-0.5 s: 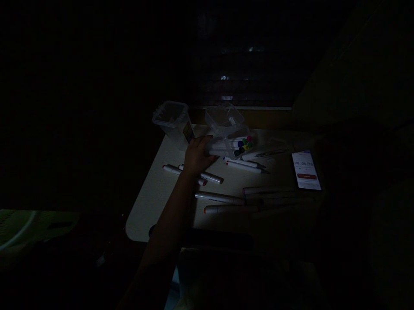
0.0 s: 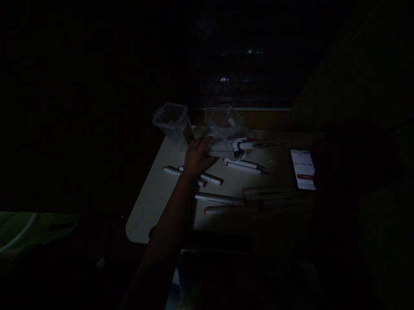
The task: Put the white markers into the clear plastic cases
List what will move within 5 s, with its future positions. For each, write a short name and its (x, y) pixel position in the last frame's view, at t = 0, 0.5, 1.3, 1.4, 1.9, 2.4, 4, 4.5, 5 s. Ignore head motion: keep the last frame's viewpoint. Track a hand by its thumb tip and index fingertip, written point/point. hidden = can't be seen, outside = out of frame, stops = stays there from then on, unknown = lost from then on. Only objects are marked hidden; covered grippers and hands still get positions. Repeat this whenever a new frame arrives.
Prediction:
white marker with dark blue caps: (220, 199) (220, 199) (220, 199) (220, 199) (220, 200) (217, 189) hidden hidden hidden

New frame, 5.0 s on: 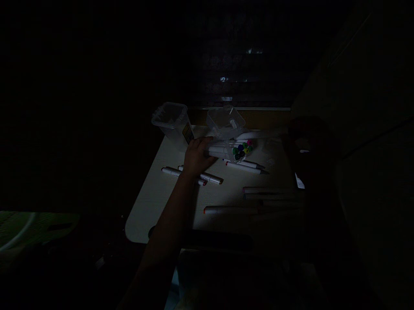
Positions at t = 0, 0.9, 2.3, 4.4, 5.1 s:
clear plastic marker case with hinged lid: (226, 148) (226, 146) (222, 139) (225, 146) (226, 146)

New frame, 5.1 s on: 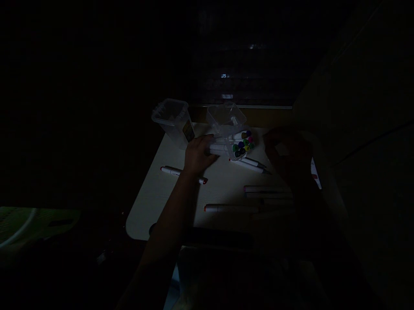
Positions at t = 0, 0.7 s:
right hand: (268, 141)/(261, 140) (247, 189)/(245, 185)

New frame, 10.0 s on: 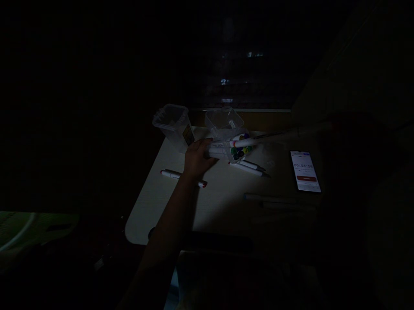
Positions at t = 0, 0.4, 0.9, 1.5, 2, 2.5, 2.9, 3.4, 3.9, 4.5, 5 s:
clear plastic marker case with hinged lid: (226, 149) (225, 149) (226, 148) (227, 149) (228, 150) (228, 149) (227, 149) (227, 149) (226, 147) (224, 140) (219, 140)
left hand: (217, 158)/(211, 140) (217, 158)/(211, 140) (217, 158)/(212, 140) (217, 158)/(212, 140) (216, 158)/(213, 140) (217, 158)/(213, 140) (217, 158)/(213, 139) (217, 158)/(213, 140) (218, 159)/(212, 139) (221, 159)/(214, 143) (222, 161)/(218, 148)

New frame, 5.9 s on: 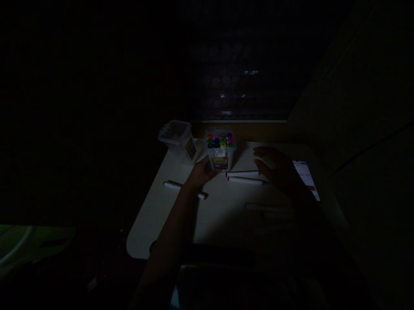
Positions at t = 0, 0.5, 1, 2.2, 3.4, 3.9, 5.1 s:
clear plastic marker case with hinged lid: (220, 151) (229, 148) (234, 146) (241, 148) stops
left hand: (221, 170)/(218, 159) (229, 167)/(226, 154) (233, 165)/(230, 152) (236, 168)/(234, 155) stops
right hand: (257, 161)/(253, 152) (263, 161)/(260, 151) (276, 153)/(273, 147) (254, 122)/(257, 109) (239, 155)/(239, 135) (238, 150)/(237, 135) (239, 154)/(235, 134)

